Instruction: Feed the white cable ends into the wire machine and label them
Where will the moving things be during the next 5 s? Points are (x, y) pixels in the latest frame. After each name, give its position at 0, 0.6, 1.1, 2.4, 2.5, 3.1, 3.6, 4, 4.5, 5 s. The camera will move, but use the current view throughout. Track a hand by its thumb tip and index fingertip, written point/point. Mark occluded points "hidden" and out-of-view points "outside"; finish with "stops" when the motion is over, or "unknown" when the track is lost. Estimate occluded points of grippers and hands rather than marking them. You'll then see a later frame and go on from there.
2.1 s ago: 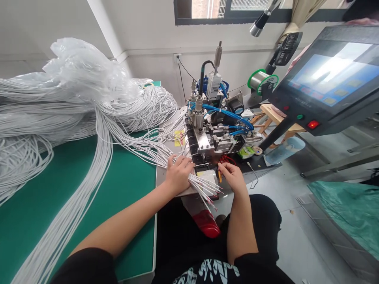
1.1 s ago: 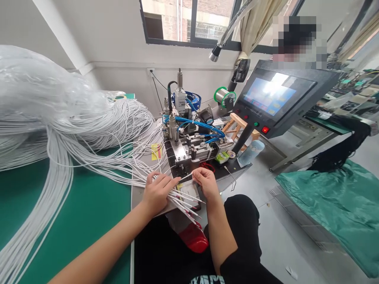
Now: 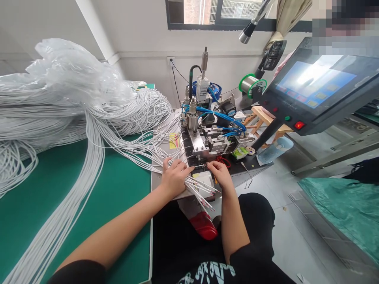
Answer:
white cable: hidden (206, 180) (206, 167) (199, 166) (198, 166) (198, 166) hidden hidden hidden hidden
white cable: hidden hidden hidden hidden hidden (196, 174) (196, 169) (198, 165) stops
right hand: (207, 164)/(209, 171) (220, 182)/(220, 187) (216, 162)/(215, 165) (209, 163)/(210, 169) (211, 165)/(211, 171) (203, 174)/(203, 178) (204, 166)/(205, 169) (206, 161)/(206, 164) (207, 163)/(207, 166) (206, 165)/(209, 168)

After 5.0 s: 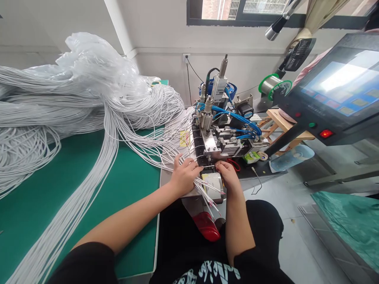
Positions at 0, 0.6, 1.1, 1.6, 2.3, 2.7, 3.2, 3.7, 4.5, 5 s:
white cable: hidden hidden (212, 181) (212, 174) (211, 172) (212, 167) (209, 166) (208, 167) hidden hidden
white cable: hidden hidden hidden hidden hidden hidden hidden hidden (202, 179) (208, 170)
left hand: (196, 172)/(203, 169) (194, 173)/(203, 169) (194, 172)/(203, 169) (198, 171)/(204, 165) (201, 173)/(200, 176) (196, 171)/(206, 169) (195, 172)/(204, 168) (195, 172)/(203, 169) (198, 170)/(203, 164) (200, 169)/(201, 169)
right hand: (216, 166)/(218, 171) (225, 179)/(224, 185) (225, 184)/(224, 190) (225, 172)/(226, 180) (221, 166)/(220, 169) (219, 164)/(218, 168) (216, 165)/(218, 171) (216, 165)/(218, 173) (207, 177)/(206, 183) (218, 170)/(217, 174)

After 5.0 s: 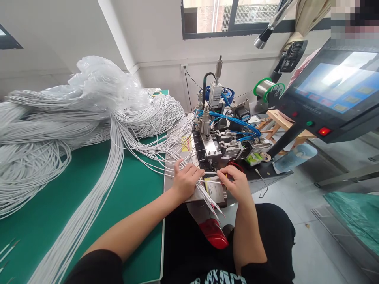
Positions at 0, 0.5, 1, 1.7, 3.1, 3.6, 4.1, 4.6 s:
right hand: (219, 173)/(219, 177) (216, 170)/(215, 175) (218, 167)/(216, 171) (218, 168)/(220, 174) (219, 174)/(219, 178) (210, 184)/(207, 181) (216, 176)/(213, 176) (218, 173)/(216, 175)

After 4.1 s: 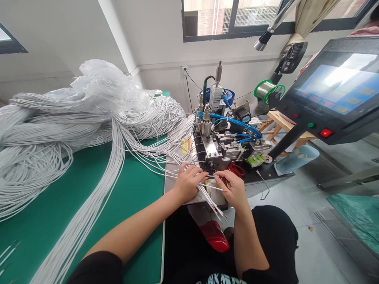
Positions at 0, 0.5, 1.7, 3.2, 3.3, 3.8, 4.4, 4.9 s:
white cable: (210, 177) (211, 176) (211, 180) (213, 172) (214, 172) (215, 171) hidden hidden
left hand: (205, 176)/(207, 175) (205, 175)/(204, 177) (202, 177)/(206, 180) (196, 177)/(209, 172) (196, 177)/(210, 171) (199, 177)/(213, 171) (198, 176)/(203, 167) (198, 176)/(209, 174)
right hand: (216, 178)/(213, 177) (219, 175)/(217, 177) (218, 178)/(215, 183) (219, 170)/(221, 176) (219, 169)/(222, 176) (218, 169)/(221, 176) (229, 173)/(229, 181) (222, 197)/(224, 199)

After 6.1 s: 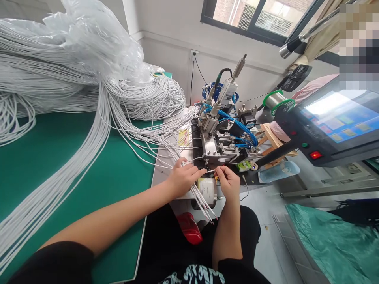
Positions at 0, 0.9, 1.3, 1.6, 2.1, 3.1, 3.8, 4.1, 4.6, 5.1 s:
white cable: hidden hidden hidden (205, 207) (205, 208) (210, 178) (208, 172) (207, 170) (209, 169) (205, 170)
left hand: (194, 173)/(205, 171) (193, 174)/(206, 169) (193, 173)/(200, 169) (195, 171)/(199, 163) (193, 173)/(202, 173) (201, 176)/(200, 177) (194, 174)/(202, 171) (193, 174)/(204, 171) (194, 173)/(208, 169) (193, 174)/(201, 169)
right hand: (217, 169)/(215, 172) (212, 169)/(211, 175) (220, 195)/(220, 203) (211, 217)/(212, 220) (212, 216)/(211, 220) (221, 179)/(219, 183) (216, 170)/(215, 174) (212, 169)/(213, 175) (211, 168)/(212, 175) (218, 178)/(217, 184)

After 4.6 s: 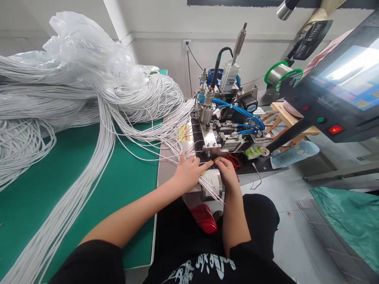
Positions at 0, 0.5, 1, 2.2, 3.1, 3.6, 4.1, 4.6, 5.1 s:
white cable: hidden hidden (203, 187) (209, 166) (213, 161) (207, 163) hidden hidden hidden
white cable: hidden hidden hidden hidden hidden hidden (207, 184) (214, 168) (212, 165)
left hand: (198, 167)/(212, 162) (196, 168)/(205, 162) (197, 166)/(203, 155) (196, 165)/(206, 166) (198, 165)/(211, 161) (196, 167)/(204, 161) (196, 165)/(204, 159) (205, 170)/(209, 166) (204, 167)/(204, 168)
right hand: (215, 160)/(217, 166) (222, 169)/(222, 176) (206, 191)/(209, 195) (215, 160)/(214, 165) (215, 161)/(218, 166) (219, 179)/(219, 185) (214, 189)/(214, 195) (222, 168)/(222, 173) (220, 161)/(219, 166)

